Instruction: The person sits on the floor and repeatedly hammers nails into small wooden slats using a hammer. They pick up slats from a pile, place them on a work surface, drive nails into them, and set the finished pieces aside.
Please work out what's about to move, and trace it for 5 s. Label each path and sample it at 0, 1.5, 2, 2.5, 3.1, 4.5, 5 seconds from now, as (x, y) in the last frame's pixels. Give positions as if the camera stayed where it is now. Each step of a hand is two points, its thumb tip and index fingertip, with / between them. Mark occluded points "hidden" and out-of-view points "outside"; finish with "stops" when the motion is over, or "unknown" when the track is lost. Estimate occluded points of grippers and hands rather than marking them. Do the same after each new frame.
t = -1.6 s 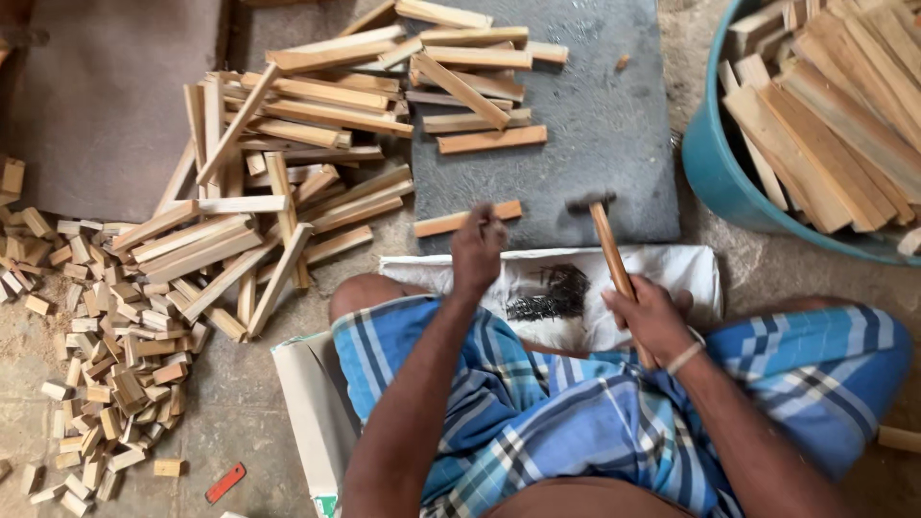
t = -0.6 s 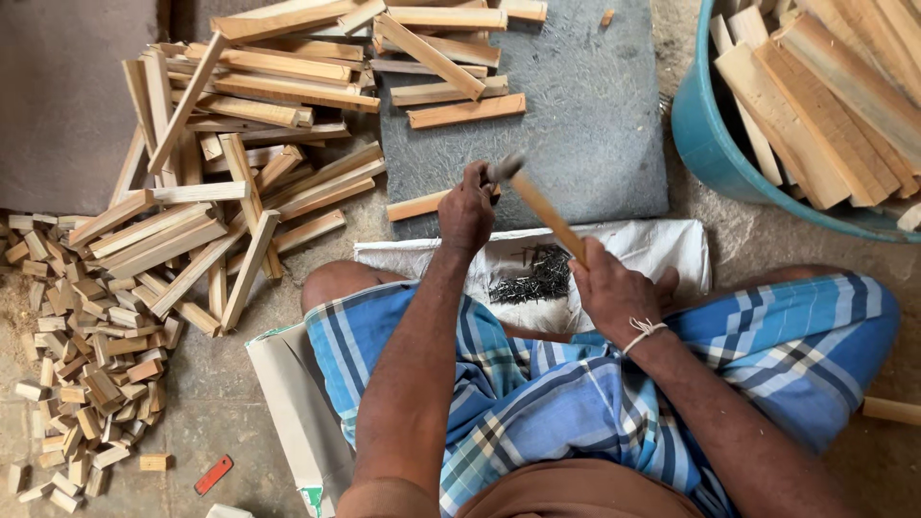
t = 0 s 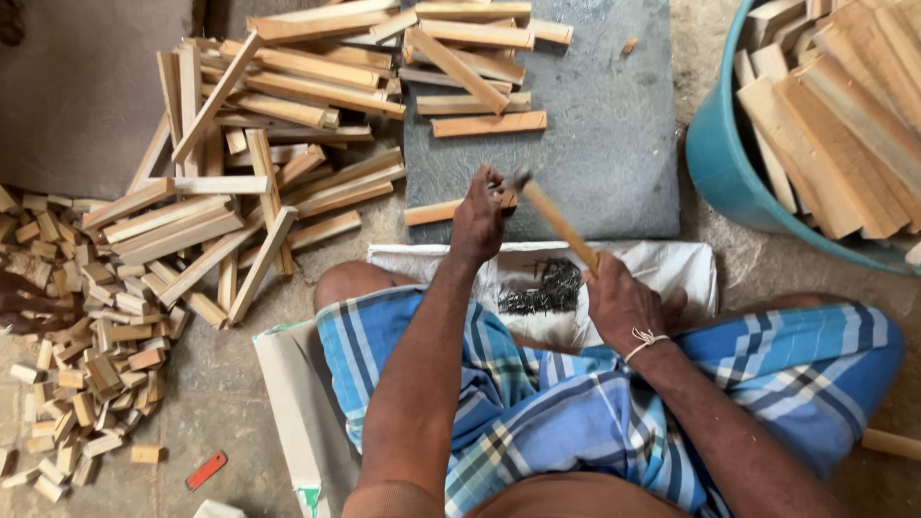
hammer with wooden handle: (560, 224) (574, 239) (591, 242) (585, 234) (625, 219) (612, 289) (612, 289)
orange-brown wooden slat: (458, 209) (457, 206) (457, 206) (456, 211) (457, 210) (493, 72) (493, 72)
bunch of wooden slats: hidden hidden hidden hidden hidden (847, 137) (879, 125)
left hand: (494, 195)/(488, 165) (546, 293)/(554, 283) (508, 213)/(510, 207) (517, 206)/(512, 201) (506, 214)/(501, 184) (532, 318)/(531, 268) (541, 318)/(543, 278)
right hand: (585, 274)/(602, 258) (586, 286)/(586, 296) (586, 280)/(589, 290) (593, 281)/(601, 279) (622, 292)/(635, 274) (841, 215)/(918, 160) (869, 207)/outside

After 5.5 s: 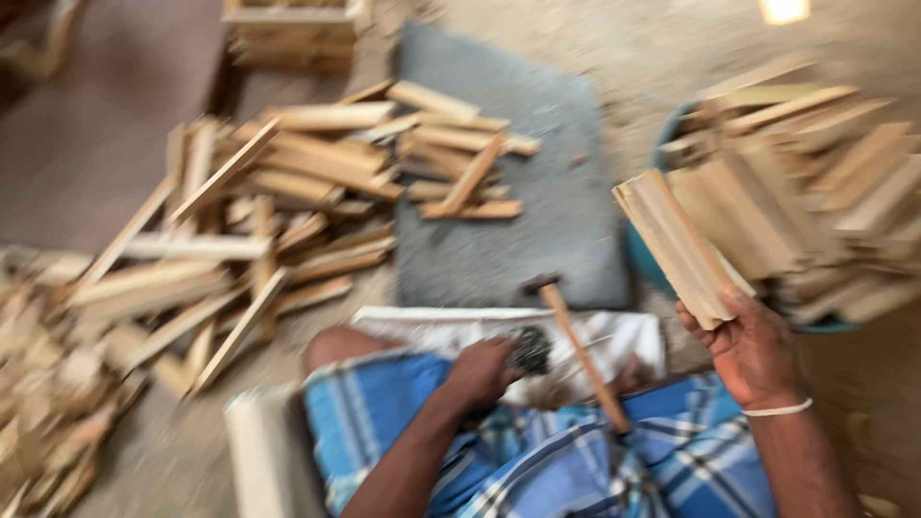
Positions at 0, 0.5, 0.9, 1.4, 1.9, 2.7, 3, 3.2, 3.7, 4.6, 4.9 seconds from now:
hammer with wooden handle: (578, 350) (578, 350) (565, 327) (558, 316) (568, 319) (557, 311) (560, 311) (558, 311) (557, 307) (542, 308) (565, 302)
bunch of wooden slats: (679, 248) (465, 248) (472, 239) stops
reddish wooden slat: hidden (454, 259) (452, 260) (465, 263) (450, 275) (435, 278) stops
left hand: (521, 378)/(517, 348) (522, 375)/(519, 347) (456, 276)/(468, 256) (459, 256)/(475, 268) (458, 277)/(458, 264) (520, 354)/(527, 347) (478, 302)/(488, 290) (466, 271)/(469, 255) (476, 274)/(475, 258) (461, 277)/(460, 248) (478, 275)/(484, 257)
right hand: (725, 296)/(700, 278) (517, 262)/(497, 251) (574, 369)/(582, 332) (565, 360)/(565, 340) (566, 351)/(566, 331) (556, 349)/(553, 357) (559, 351)/(551, 351) (558, 351)/(548, 349) (557, 351)/(559, 358) (555, 357)/(568, 337) (568, 355)/(568, 356)

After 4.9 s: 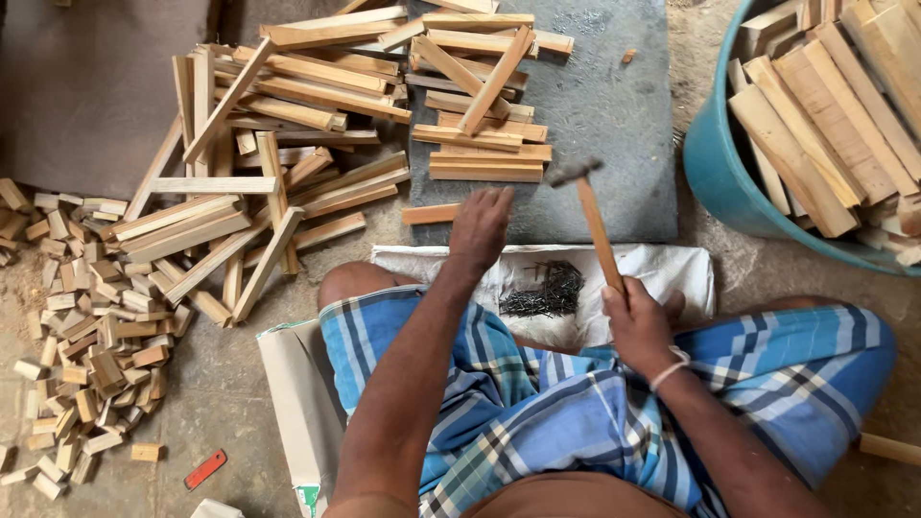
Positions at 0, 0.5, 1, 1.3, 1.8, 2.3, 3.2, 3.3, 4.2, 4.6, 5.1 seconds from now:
hammer with wooden handle: (599, 233) (612, 247) (575, 250) (591, 248) (592, 252) (584, 239) (577, 237) (594, 238) (602, 234) (605, 231) (603, 260)
reddish wooden slat: (455, 213) (485, 215) (464, 214) (464, 214) (463, 220) (463, 224) (465, 221) (466, 221) (464, 78) stops
light tan wooden slat: (466, 138) (466, 138) (466, 138) (466, 138) (466, 138) (466, 138) (466, 138) (466, 138) (489, 141) (493, 204) (470, 221)
left hand: (503, 203)/(509, 183) (454, 221)/(424, 208) (545, 293)/(551, 288) (549, 284)/(550, 268) (489, 214)/(498, 201) (519, 212)/(510, 187) (496, 219)/(502, 186) (490, 227)/(503, 204) (444, 160)/(451, 154) (459, 219)/(461, 207) (557, 295)/(566, 285)
right hand: (602, 291)/(603, 291) (602, 295)/(603, 305) (578, 298)/(577, 300) (586, 292)/(586, 287) (586, 289)/(586, 300) (595, 297)/(605, 288) (596, 290)/(605, 277) (606, 290)/(603, 295) (592, 287)/(598, 290) (592, 280)/(597, 284) (607, 307)/(606, 309)

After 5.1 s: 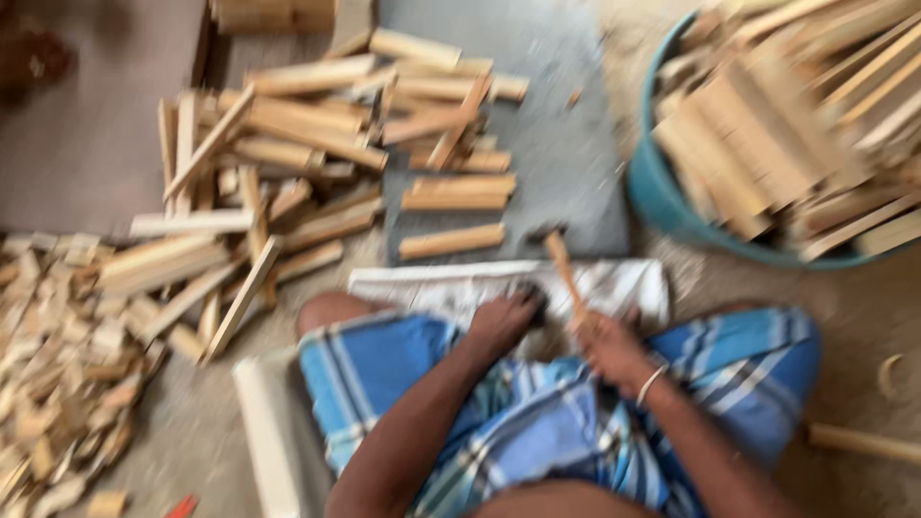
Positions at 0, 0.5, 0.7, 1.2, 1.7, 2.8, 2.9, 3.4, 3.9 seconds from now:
hammer with wooden handle: (567, 281) (534, 266) (541, 255) (531, 259) (542, 253) (545, 248) (547, 249) (552, 264) (553, 260)
light tan wooden slat: (452, 240) (452, 240) (452, 240) (452, 240) (452, 240) (452, 240) (452, 240) (452, 240) (423, 243)
left hand: (527, 317)/(536, 307) (508, 319)/(515, 313) (511, 318)/(516, 312) (509, 311)/(515, 302) (511, 306)/(516, 291) unknown
right hand: (575, 325)/(574, 327) (543, 308)/(543, 312) (543, 297)/(542, 299) (535, 303)/(537, 306) (537, 295)/(542, 301) (533, 287)/(535, 289) (535, 292)/(537, 291) (552, 291)/(543, 292) (556, 299)/(554, 309)

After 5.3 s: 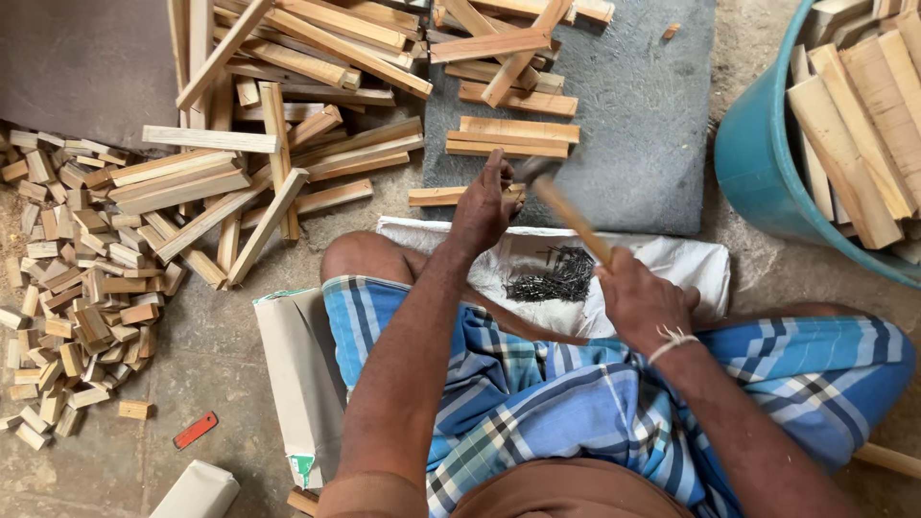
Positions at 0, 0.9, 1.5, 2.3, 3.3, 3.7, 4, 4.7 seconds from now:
hammer with wooden handle: (571, 219) (632, 236) (585, 236) (606, 231) (603, 221) (618, 222) (584, 223) (638, 247)
light tan wooden slat: (465, 196) (493, 165) (472, 186) (472, 186) (469, 193) (470, 192) stops
left hand: (519, 197)/(503, 145) (466, 147)/(444, 130) (556, 289)/(561, 284) (546, 272)/(565, 262) (525, 195)/(522, 172) (528, 200)/(519, 164) (525, 201)/(508, 152) (488, 193)/(510, 174)
right hand: (602, 267)/(618, 250) (626, 274)/(621, 288) (593, 283)/(592, 293) (592, 276)/(593, 284) (609, 281)/(624, 265) (622, 281)/(634, 269) (609, 276)/(626, 261) (627, 286)/(625, 300)

